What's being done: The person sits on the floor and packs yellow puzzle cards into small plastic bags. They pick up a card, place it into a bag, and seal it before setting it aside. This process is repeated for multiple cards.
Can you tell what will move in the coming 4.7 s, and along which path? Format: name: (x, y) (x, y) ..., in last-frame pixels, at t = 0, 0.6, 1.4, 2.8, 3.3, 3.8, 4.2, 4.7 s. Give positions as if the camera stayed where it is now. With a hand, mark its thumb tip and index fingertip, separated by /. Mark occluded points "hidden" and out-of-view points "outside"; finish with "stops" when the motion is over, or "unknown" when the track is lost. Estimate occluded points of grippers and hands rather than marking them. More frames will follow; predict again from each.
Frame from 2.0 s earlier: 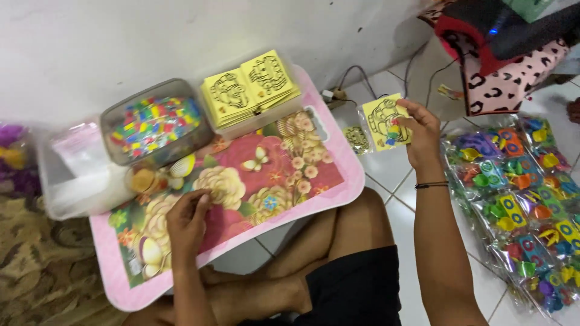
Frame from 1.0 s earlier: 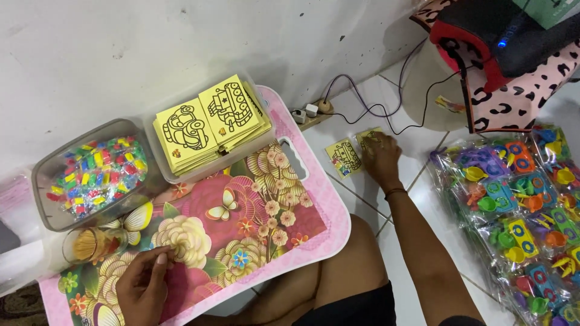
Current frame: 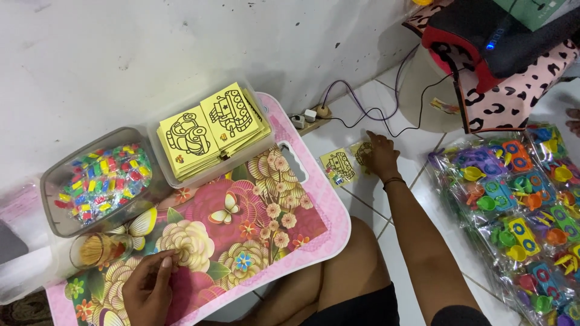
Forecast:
bagged yellow picture card with colored packet: (364, 156) (365, 161) (366, 162) (369, 158) (370, 157) (375, 165) stops
left hand: (169, 263)/(174, 255) (168, 263)/(173, 254) (167, 264)/(171, 256) (168, 264)/(172, 256) (169, 263)/(174, 256) (168, 260)/(172, 250) (176, 257)/(179, 248) (156, 271)/(160, 265)
right hand: (365, 157)/(369, 132) (372, 160)/(362, 145) (365, 156)/(363, 149) (351, 170)/(350, 157) (352, 168)/(351, 155) (370, 163)/(366, 148) (360, 178)/(357, 163) (100, 258)/(65, 253)

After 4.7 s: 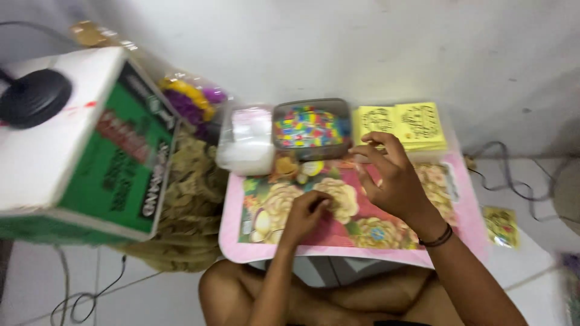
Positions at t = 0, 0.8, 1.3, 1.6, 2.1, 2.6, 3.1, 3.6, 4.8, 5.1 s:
small clear plastic bag: hidden (267, 124) (278, 134) (319, 169) (357, 221) (358, 209) (363, 213) (362, 216) (368, 216) (368, 216)
left hand: (329, 202)/(332, 200) (348, 210)/(349, 205) (344, 209)/(349, 202) (339, 204)/(345, 209) (341, 205)/(347, 204) (344, 205)/(345, 203) (349, 213)/(349, 214) (352, 212)/(347, 214) (355, 217)/(346, 221) (355, 215)/(347, 222)
right hand: (357, 167)/(350, 151) (272, 148)/(271, 145) (282, 145)/(284, 140) (350, 187)/(349, 188) (364, 242)/(363, 240) (372, 206)/(371, 206) (374, 212)/(374, 211) (372, 220)/(377, 203) (391, 214)/(383, 213) (405, 210)/(384, 202)

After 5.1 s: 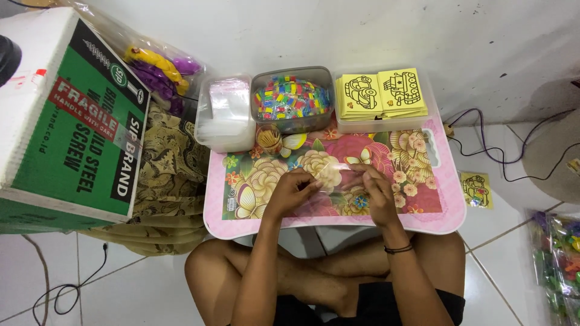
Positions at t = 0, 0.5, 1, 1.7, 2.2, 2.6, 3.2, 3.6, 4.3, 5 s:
small clear plastic bag: (333, 183) (336, 178) (336, 174) (332, 167) (330, 168) (328, 169) (328, 175) (328, 176) (334, 186) (337, 187)
yellow card with car drawing: (360, 92) (360, 92) (360, 92) (360, 92) (357, 94) (384, 103) (380, 154) (371, 162) (346, 175) (339, 182)
right hand: (367, 172)/(349, 168) (376, 171)/(358, 179) (376, 169)/(368, 165) (366, 117)/(362, 99) (374, 105)/(358, 100) (416, 114)/(402, 104) (393, 166)/(413, 149) (389, 167)/(401, 148) (366, 173)/(372, 159) (366, 173)/(361, 165)

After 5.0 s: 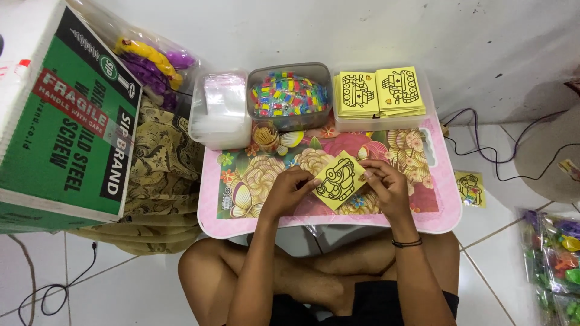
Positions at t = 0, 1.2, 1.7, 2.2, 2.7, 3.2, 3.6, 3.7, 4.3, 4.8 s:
small clear plastic bag: (337, 186) (333, 186) (339, 171) (342, 173) (340, 175) (340, 173) (343, 170) (343, 171) (340, 166) (341, 164)
yellow card with car drawing: (339, 180) (330, 186) (334, 173) (334, 176) (332, 179) (332, 176) (332, 174) (332, 175) (331, 169) (332, 166)
right hand: (366, 172)/(361, 164) (357, 182)/(355, 171) (363, 173)/(363, 162) (356, 178)/(356, 159) (357, 176)/(356, 162) (360, 175)/(359, 165) (374, 164)/(372, 172) (375, 164)/(372, 171) (406, 98)/(404, 97) (404, 108)/(394, 94)

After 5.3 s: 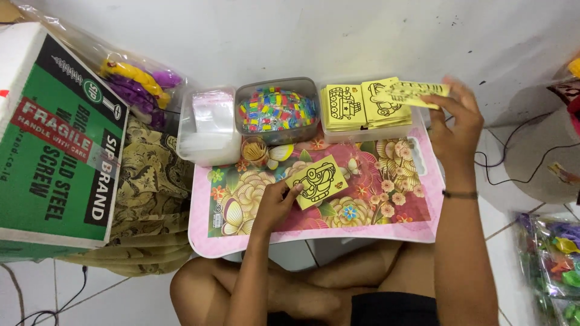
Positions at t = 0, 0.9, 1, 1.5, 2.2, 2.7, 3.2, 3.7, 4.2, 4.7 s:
yellow card with tank drawing: (411, 92) (377, 98) stops
small packet of multicolored pieces: hidden hidden hidden hidden (273, 116) (306, 114) (364, 171) (364, 173) (341, 182) (328, 195)
right hand: (433, 110)/(424, 96) (374, 116)/(377, 106) (373, 117)/(376, 109) (339, 97)/(340, 89) (275, 121)/(278, 113) (319, 110)/(315, 109) (374, 167)/(367, 161) (373, 169)/(368, 163) (348, 178)/(348, 161) (337, 200)/(334, 185)

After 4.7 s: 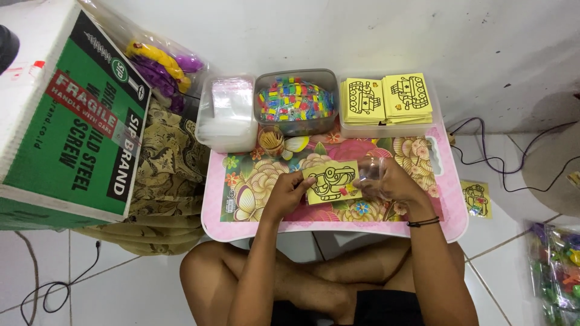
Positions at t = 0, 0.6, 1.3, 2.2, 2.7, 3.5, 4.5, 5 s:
small clear plastic bag: (343, 180) (340, 178) (335, 184) (334, 188) (336, 185) (338, 186) (334, 172) (334, 170)
yellow card with car drawing: (332, 182) (330, 179) (326, 184) (325, 188) (326, 185) (328, 186) (321, 174) (321, 171)
small packet of multicolored pieces: (348, 187) (339, 180) (329, 181) (324, 179) (321, 178) (321, 177) (312, 166) (312, 164)
left hand: (312, 180)/(307, 194) (312, 176)/(308, 192) (316, 186)/(311, 189) (314, 185)/(312, 187) (313, 183)/(309, 189) (311, 179)/(308, 190) (305, 170)/(309, 180) (305, 168)/(312, 172)
right hand: (356, 193)/(355, 178) (337, 174)/(356, 184) (343, 180)/(345, 185) (336, 178)/(340, 186) (338, 184)/(339, 177) (336, 181)/(338, 179) (371, 154)/(359, 160) (367, 158)/(377, 145)

